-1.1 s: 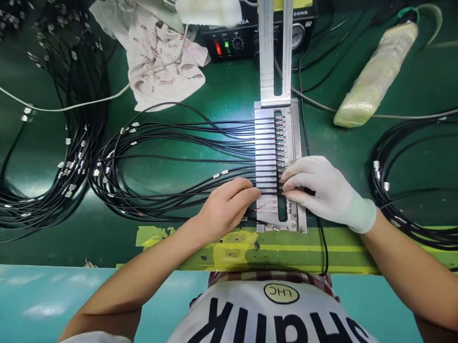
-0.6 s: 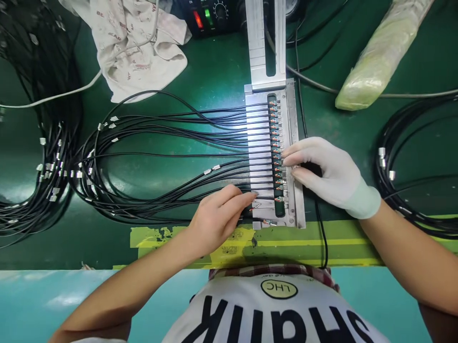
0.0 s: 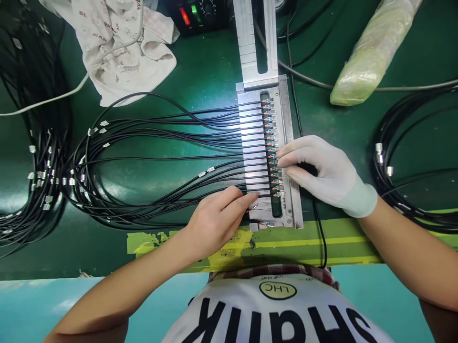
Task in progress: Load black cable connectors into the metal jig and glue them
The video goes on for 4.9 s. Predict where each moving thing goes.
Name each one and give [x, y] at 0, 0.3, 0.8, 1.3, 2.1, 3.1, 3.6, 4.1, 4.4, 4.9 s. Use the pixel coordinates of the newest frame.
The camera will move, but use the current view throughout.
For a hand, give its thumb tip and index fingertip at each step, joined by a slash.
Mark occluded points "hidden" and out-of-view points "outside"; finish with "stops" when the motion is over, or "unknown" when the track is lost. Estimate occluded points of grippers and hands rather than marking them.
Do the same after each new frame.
black cable with metal connector: [229, 206] [230, 202] [218, 211] [206, 225] [246, 201] [249, 200] [246, 203] [238, 200] stops
black cable with metal connector: [246, 223] [246, 223] [246, 223] [246, 223] [246, 223] [246, 223] [246, 223] [245, 234] [235, 236] [245, 217]
left hand: [243, 208]/[256, 196] [238, 205]/[256, 198] [234, 226]/[243, 212] [214, 239]/[218, 234] [258, 214]/[271, 204] [260, 210]/[271, 202] [248, 218]/[267, 206] [237, 246]/[236, 243] [207, 246]/[206, 244] [242, 231]/[253, 224]
right hand: [288, 170]/[280, 169] [290, 168]/[281, 168] [289, 171]/[278, 172] [291, 189]/[282, 183] [307, 162]/[296, 159] [304, 162]/[296, 158] [307, 163]/[296, 161] [272, 263]/[277, 242] [268, 261]/[268, 259] [309, 195]/[293, 192]

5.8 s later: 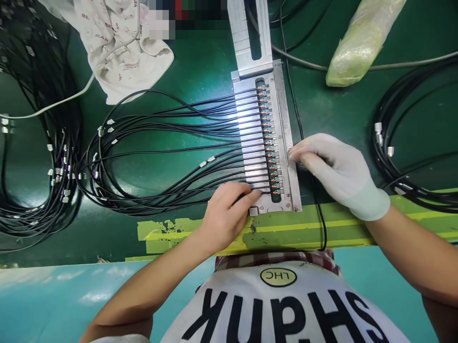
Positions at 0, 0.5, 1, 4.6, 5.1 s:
yellowish tape-wrapped sleeve: [364, 39] [364, 39] outside outside outside
left hand: [246, 202]/[261, 196] [240, 211]/[259, 200] [230, 226]/[254, 212] unknown
right hand: [303, 157]/[292, 160] [304, 157]/[294, 164] outside unknown

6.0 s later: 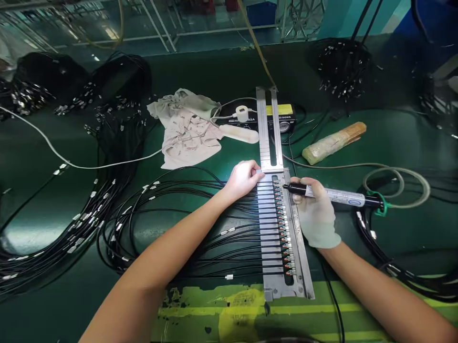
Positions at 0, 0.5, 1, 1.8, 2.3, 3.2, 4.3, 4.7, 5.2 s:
glue dispenser syringe with black tip: [335, 195] [329, 181] [323, 184] [314, 189] [313, 188] [313, 187] stops
right hand: [315, 184]/[306, 184] [303, 176]/[298, 175] unknown

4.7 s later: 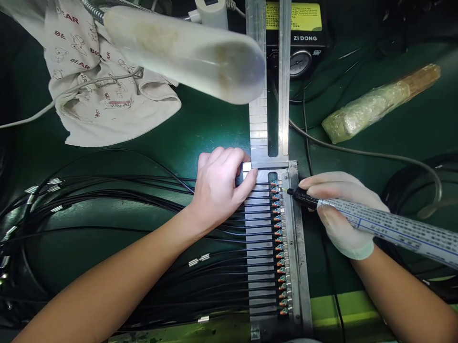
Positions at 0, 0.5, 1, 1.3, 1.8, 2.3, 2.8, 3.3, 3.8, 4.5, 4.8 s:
glue dispenser syringe with black tip: [378, 224] [376, 222] [376, 221] [375, 220] [377, 220] [382, 222] [385, 227] [398, 239] [396, 236] [412, 215] [407, 185]
right hand: [310, 205]/[312, 192] [311, 205]/[313, 191] [309, 203]/[311, 188] [309, 203]/[312, 188] [311, 201]/[312, 186] [312, 204]/[312, 189] [312, 205]/[314, 192] [316, 218]/[316, 200] [314, 212]/[314, 198] [343, 203]/[333, 192] [380, 174]/[360, 175]

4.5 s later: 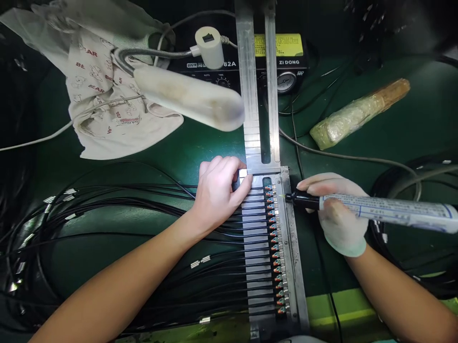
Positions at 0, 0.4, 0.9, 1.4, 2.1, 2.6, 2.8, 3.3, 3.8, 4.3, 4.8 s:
glue dispenser syringe with black tip: [372, 209] [372, 185] [329, 207] [152, 159] [188, 146] hidden outside [380, 246] [371, 241] stops
white cloth with red print: [114, 88] [114, 88] [77, 74] [62, 67] [87, 68] [64, 65] [100, 83] stops
left hand: [249, 176]/[243, 177] [249, 176]/[244, 178] [141, 156]/[142, 147] [86, 158]/[105, 150] [97, 143]/[105, 133] [118, 158]/[109, 134] [241, 206]/[243, 198] [247, 214]/[260, 201] stops
right hand: [322, 202]/[313, 192] [352, 176]/[335, 177] [260, 200]/[248, 171] [54, 159]/[96, 123] [127, 131]/[148, 128] unknown

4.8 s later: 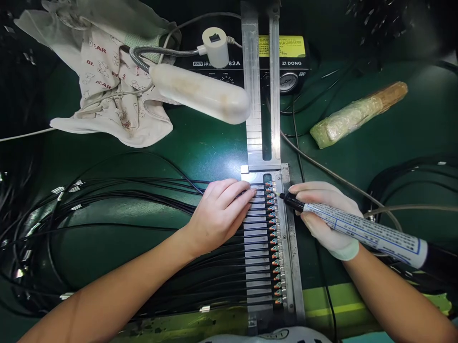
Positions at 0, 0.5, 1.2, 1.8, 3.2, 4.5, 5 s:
glue dispenser syringe with black tip: [364, 231] [364, 231] [365, 236] [367, 236] [369, 243] [368, 241] [376, 249]
right hand: [299, 213]/[298, 198] [300, 212]/[299, 197] [299, 217]/[300, 202] [300, 220]/[299, 205] [300, 226]/[301, 209] [300, 224]/[299, 209] [305, 230]/[305, 211]

